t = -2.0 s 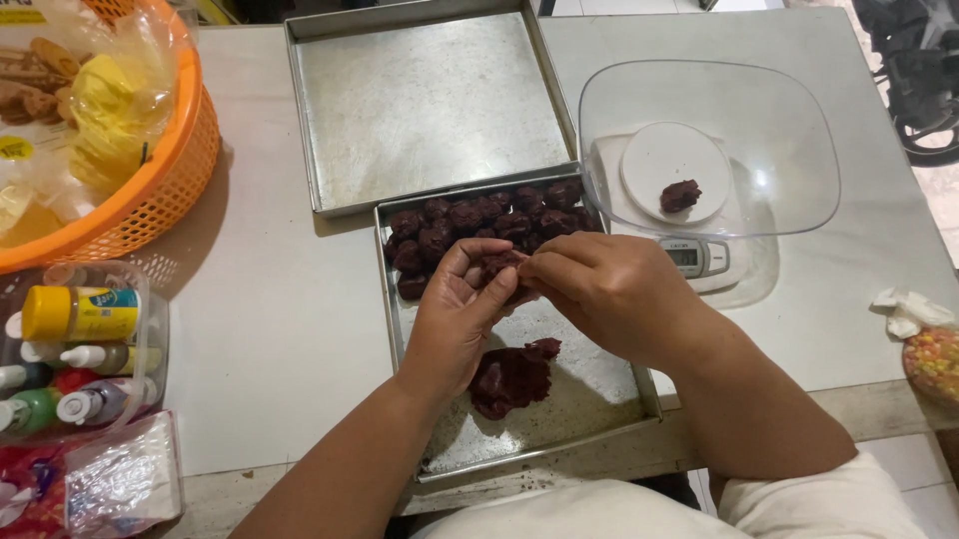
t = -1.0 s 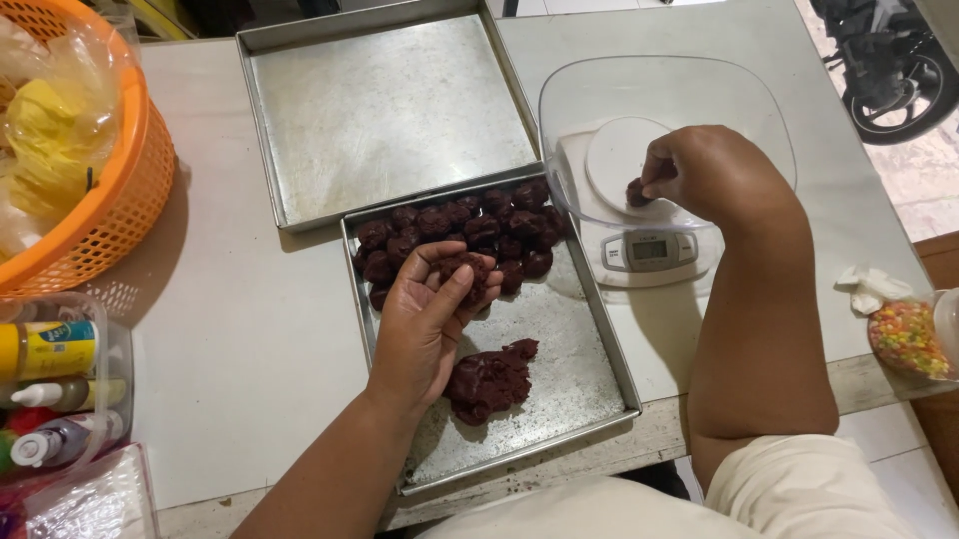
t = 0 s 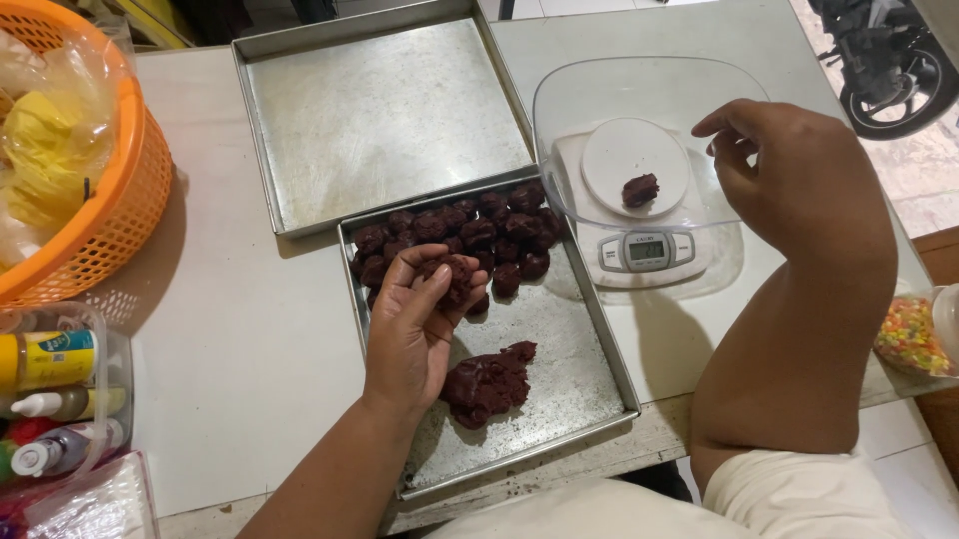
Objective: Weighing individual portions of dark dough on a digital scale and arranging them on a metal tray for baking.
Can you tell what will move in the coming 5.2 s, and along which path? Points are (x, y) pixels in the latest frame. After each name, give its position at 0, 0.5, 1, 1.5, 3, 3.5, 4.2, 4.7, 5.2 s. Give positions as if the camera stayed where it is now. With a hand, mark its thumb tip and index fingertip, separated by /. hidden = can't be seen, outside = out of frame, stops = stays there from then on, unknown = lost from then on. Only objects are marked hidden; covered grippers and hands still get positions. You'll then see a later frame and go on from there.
small dark dough ball: (640, 192) (640, 192) (639, 187) (607, 159) (505, 283) hidden hidden hidden hidden
dark dough piece: (448, 280) (421, 272) (407, 267) (377, 254) (442, 255) (483, 282) (493, 283) (488, 274) (477, 286)
left hand: (446, 274)/(443, 254) (415, 266)/(408, 247) (413, 268)/(397, 242) (380, 254)/(361, 230) (439, 257)/(434, 223) (505, 292)/(485, 249) (491, 282)/(487, 266) (477, 270)/(475, 255) (490, 283)/(485, 269)
right hand: (732, 157)/(702, 138) (708, 160)/(680, 151) (635, 207)/(634, 180) (627, 167)/(597, 141) (509, 268)/(494, 240) (491, 300)/(482, 254) (501, 290)/(496, 260) (510, 266)/(507, 238) (490, 287)/(485, 268)

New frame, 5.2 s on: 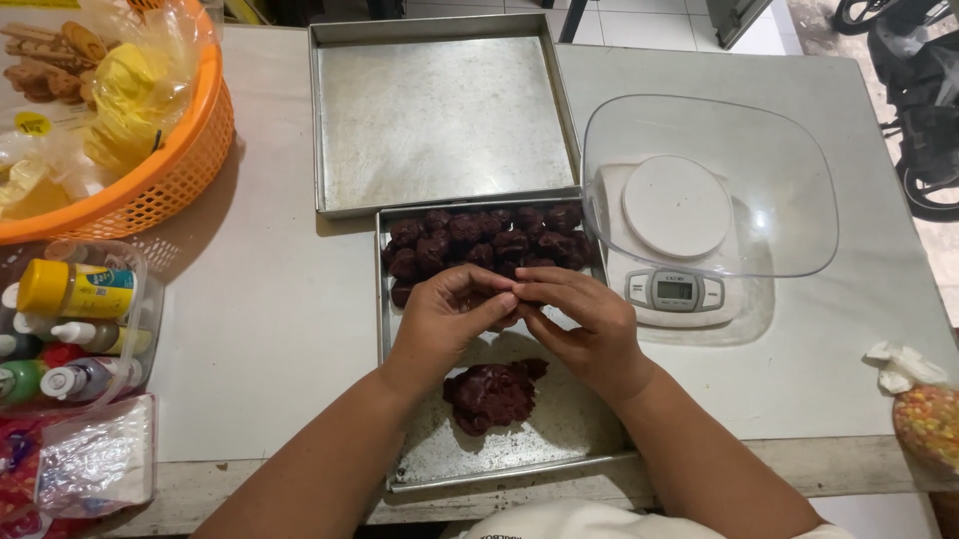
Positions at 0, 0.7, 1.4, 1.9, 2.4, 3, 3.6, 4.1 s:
small dark dough ball: hidden (542, 292) (522, 308) (556, 304) (730, 202) (701, 232) stops
dark dough piece: (505, 299) (483, 285) (470, 275) (479, 280) (481, 288) stops
left hand: (518, 299)/(515, 285) (484, 267)/(490, 254) (469, 257)/(475, 246) (474, 266)/(481, 254) (486, 278)/(493, 263) (489, 286)/(496, 265) (493, 292)/(496, 273) (473, 281)/(490, 268)
right hand: (517, 303)/(516, 284) (560, 286)/(553, 269) (519, 315)/(507, 293) (537, 315)/(537, 290) (698, 213)/(712, 198) (910, 164)/(919, 145) (792, 210)/(801, 175) (806, 214)/(771, 208)

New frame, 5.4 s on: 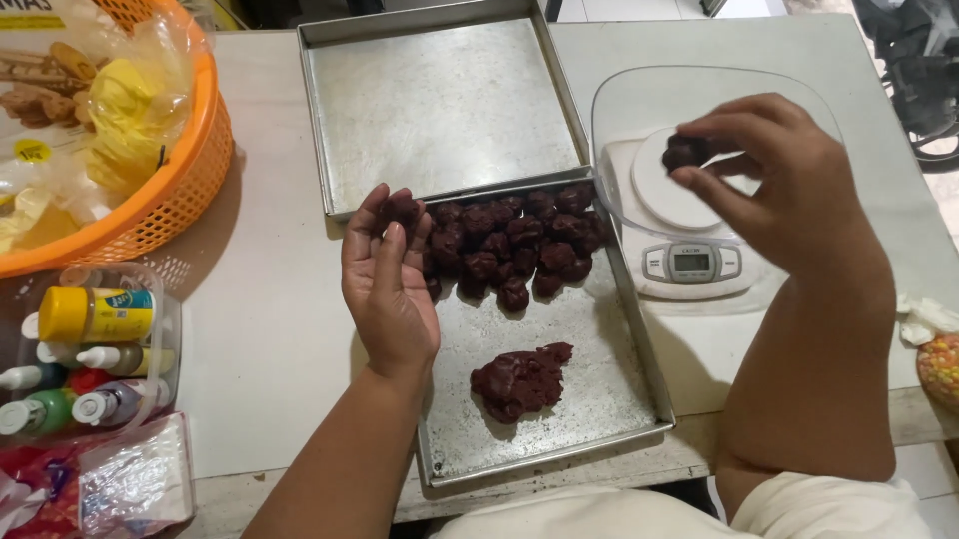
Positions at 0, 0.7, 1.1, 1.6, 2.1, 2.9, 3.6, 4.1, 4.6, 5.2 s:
dark dough piece: (397, 214) (425, 225) hidden hidden hidden hidden hidden hidden hidden hidden
large dark dough lump: (518, 382) (518, 382) (520, 397) (530, 389) (551, 409) (515, 409) (521, 388) (509, 402) stops
palm-sized dark dough chunk: hidden hidden hidden hidden hidden (583, 372) (612, 344) (546, 307) (529, 299) (527, 300)
left hand: (394, 231)/(384, 194) (418, 239)/(410, 202) (523, 326)/(542, 295) (518, 367)/(521, 327) (580, 424)/(564, 391) (523, 408)/(521, 395) (566, 432)/(563, 353) (494, 267)/(550, 246) (506, 270)/(535, 247) (510, 275)/(539, 261)
right hand: (676, 186)/(682, 140) (537, 380)/(525, 317) (527, 417)/(515, 355) (546, 417)/(533, 348) (576, 433)/(562, 390) (604, 403)/(566, 351) (608, 374)/(587, 314) (545, 351)/(531, 266) (538, 302)/(523, 265) (532, 315)/(521, 282)

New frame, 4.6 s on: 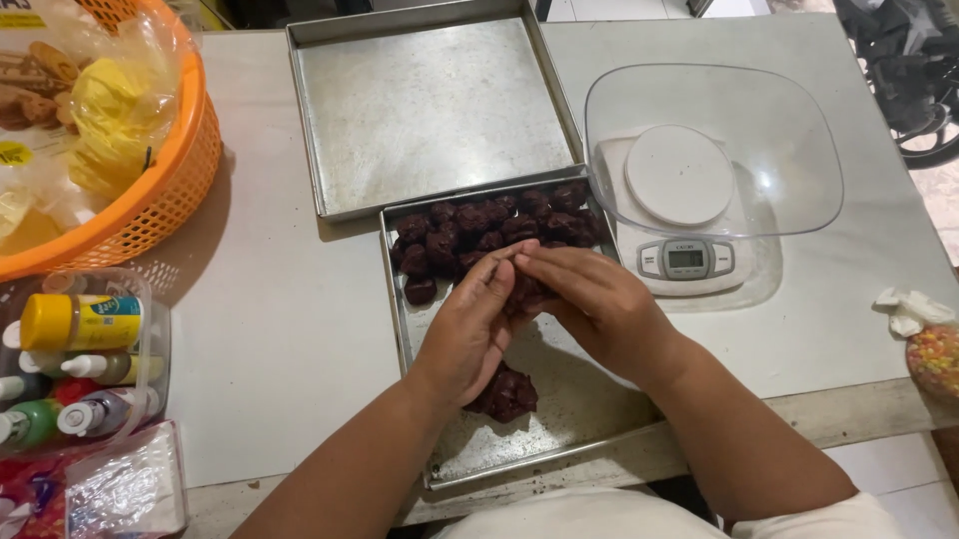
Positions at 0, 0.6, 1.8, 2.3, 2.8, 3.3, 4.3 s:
small dark dough ball: hidden hidden hidden hidden (562, 267) (567, 274) (626, 229)
palm-sized dark dough chunk: (524, 292) (523, 294) (522, 289) (515, 284) (494, 279) stops
left hand: (501, 263)/(529, 241) (505, 269)/(534, 255) (538, 288)/(536, 257) (525, 282)/(525, 252) (520, 285)/(512, 254) (513, 280)/(506, 251) (512, 283)/(505, 257)
right hand: (533, 295)/(518, 258) (528, 308)/(516, 275) (541, 305)/(536, 287) (560, 284)/(553, 256) (568, 285)/(558, 242) (590, 257)/(565, 249) (652, 236)/(638, 215)

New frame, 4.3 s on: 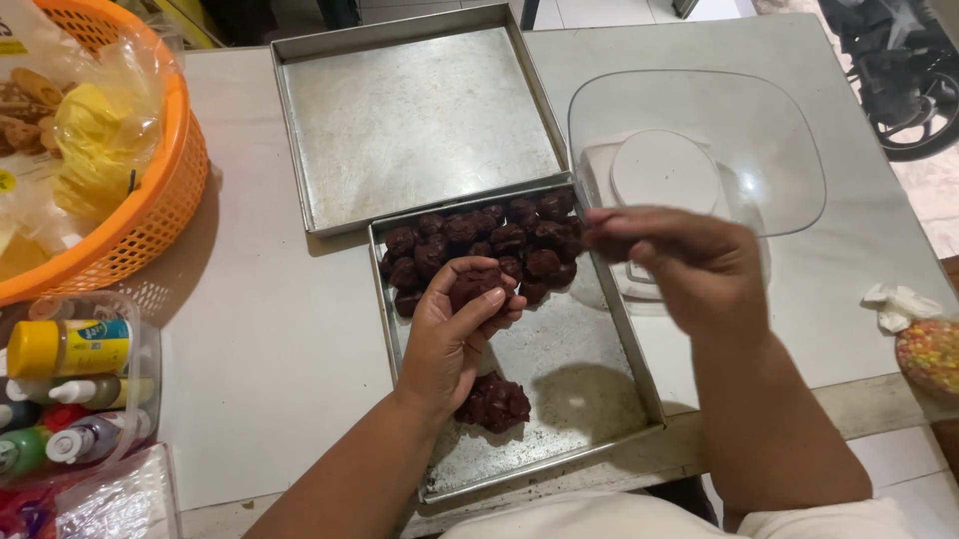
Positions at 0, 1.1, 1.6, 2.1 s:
small dark dough ball: (607, 240) (680, 193) stops
right hand: (634, 246)/(619, 225) (831, 118)/(839, 94) (807, 120)/(813, 121) (770, 168)/(758, 159)

